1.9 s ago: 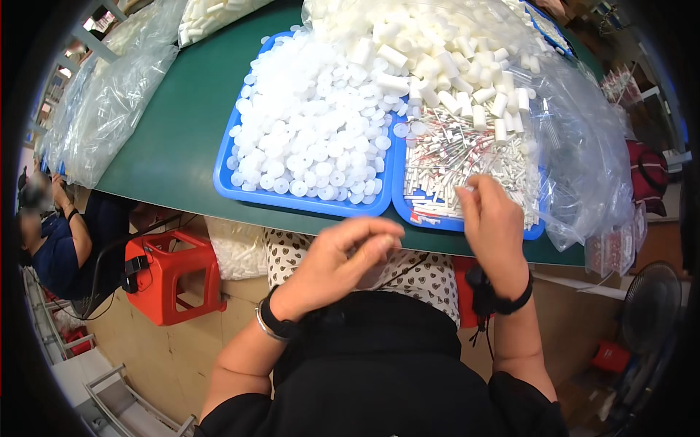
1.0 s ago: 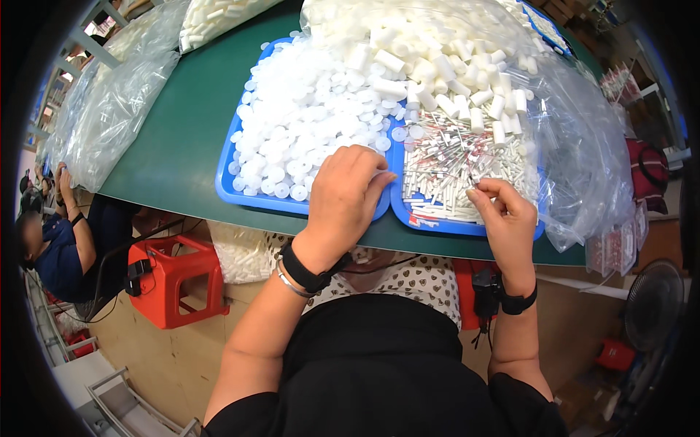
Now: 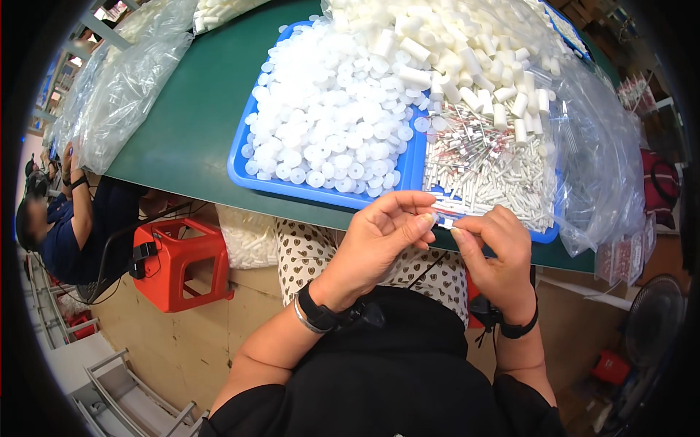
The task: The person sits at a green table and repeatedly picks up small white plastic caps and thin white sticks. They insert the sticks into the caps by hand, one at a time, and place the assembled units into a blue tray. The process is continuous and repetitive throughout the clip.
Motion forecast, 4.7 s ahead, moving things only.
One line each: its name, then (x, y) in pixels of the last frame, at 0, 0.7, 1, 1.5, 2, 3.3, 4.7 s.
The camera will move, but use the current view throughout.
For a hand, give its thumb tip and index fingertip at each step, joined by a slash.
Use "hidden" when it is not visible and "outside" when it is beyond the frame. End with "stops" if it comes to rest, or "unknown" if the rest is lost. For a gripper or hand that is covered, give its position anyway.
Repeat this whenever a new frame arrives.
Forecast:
translucent round plastic cap: (431, 219) (422, 215) (420, 216) (410, 205) (412, 205) (421, 216) (423, 241)
thin white stick with wires: (448, 223) (433, 225) (442, 232) (436, 215) (437, 216) (435, 233) hidden
short white sleeve tip: hidden hidden hidden (471, 214) (462, 224) (444, 245) hidden
white foam cylinder: hidden hidden hidden hidden hidden (532, 127) (438, 254)
left hand: (421, 211)/(430, 200) (407, 210)/(423, 204) (409, 210)/(427, 205) (401, 202)/(417, 192) (404, 202)/(418, 191) (412, 211)/(433, 199) (433, 247)/(436, 230)
right hand: (457, 231)/(463, 231) (444, 232)/(445, 224) (504, 202)/(501, 194) (478, 218)/(483, 215) (467, 229)/(474, 225) (533, 141)/(537, 127) (512, 172)/(513, 154)

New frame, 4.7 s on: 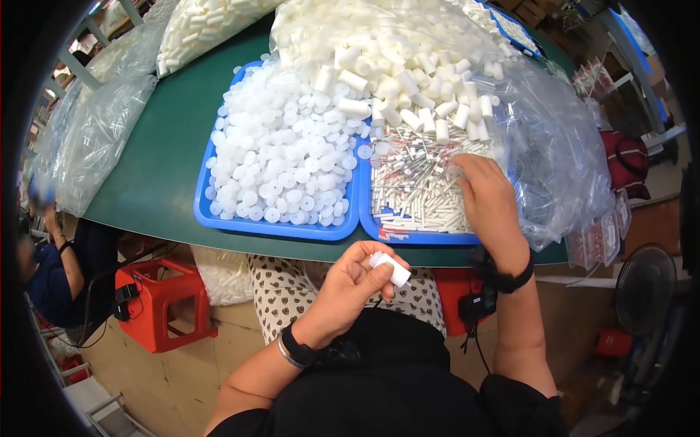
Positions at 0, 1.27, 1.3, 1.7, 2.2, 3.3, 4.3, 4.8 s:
translucent round plastic cap: (377, 260) (366, 276) (365, 275) (367, 266) (357, 260) hidden hidden hidden
white foam cylinder: (393, 271) (382, 273) (381, 273) (380, 267) (373, 263) (360, 279) hidden hidden
left hand: (386, 265)/(389, 248) (397, 283)/(402, 238) (395, 280)/(401, 236) (362, 250)/(395, 229) (345, 239)/(379, 223) (345, 260)/(376, 257) (330, 208)/(333, 191) (359, 227)/(375, 221)
right hand: (459, 182)/(457, 165) (384, 281)/(377, 264) (382, 280)/(376, 263) (377, 275)/(378, 255) (366, 271)/(367, 249) (357, 276)/(346, 276) (410, 201)/(409, 195) (429, 225)/(424, 222)

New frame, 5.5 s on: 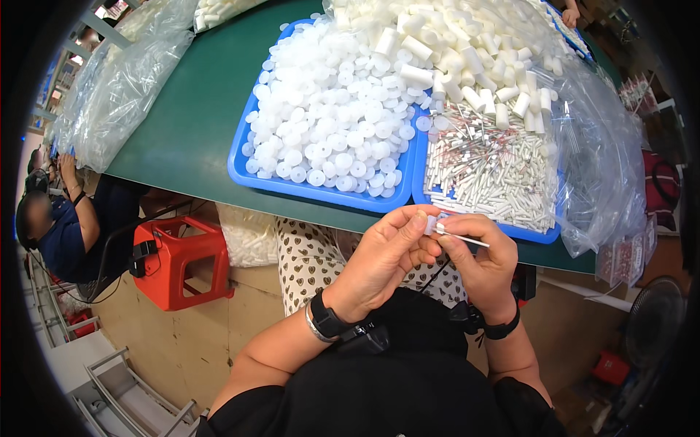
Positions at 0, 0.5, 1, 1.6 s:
translucent round plastic cap: (430, 224) (428, 223) (433, 227) (437, 207)
thin white stick with wires: (460, 237) (436, 226) (438, 229) (459, 225)
left hand: (415, 212)/(436, 214) (416, 221)/(435, 219) (422, 218)/(439, 218) (428, 200)/(442, 195)
right hand: (446, 235)/(451, 226) (438, 234)/(439, 230) (441, 236)/(438, 232) (503, 202)/(502, 199)

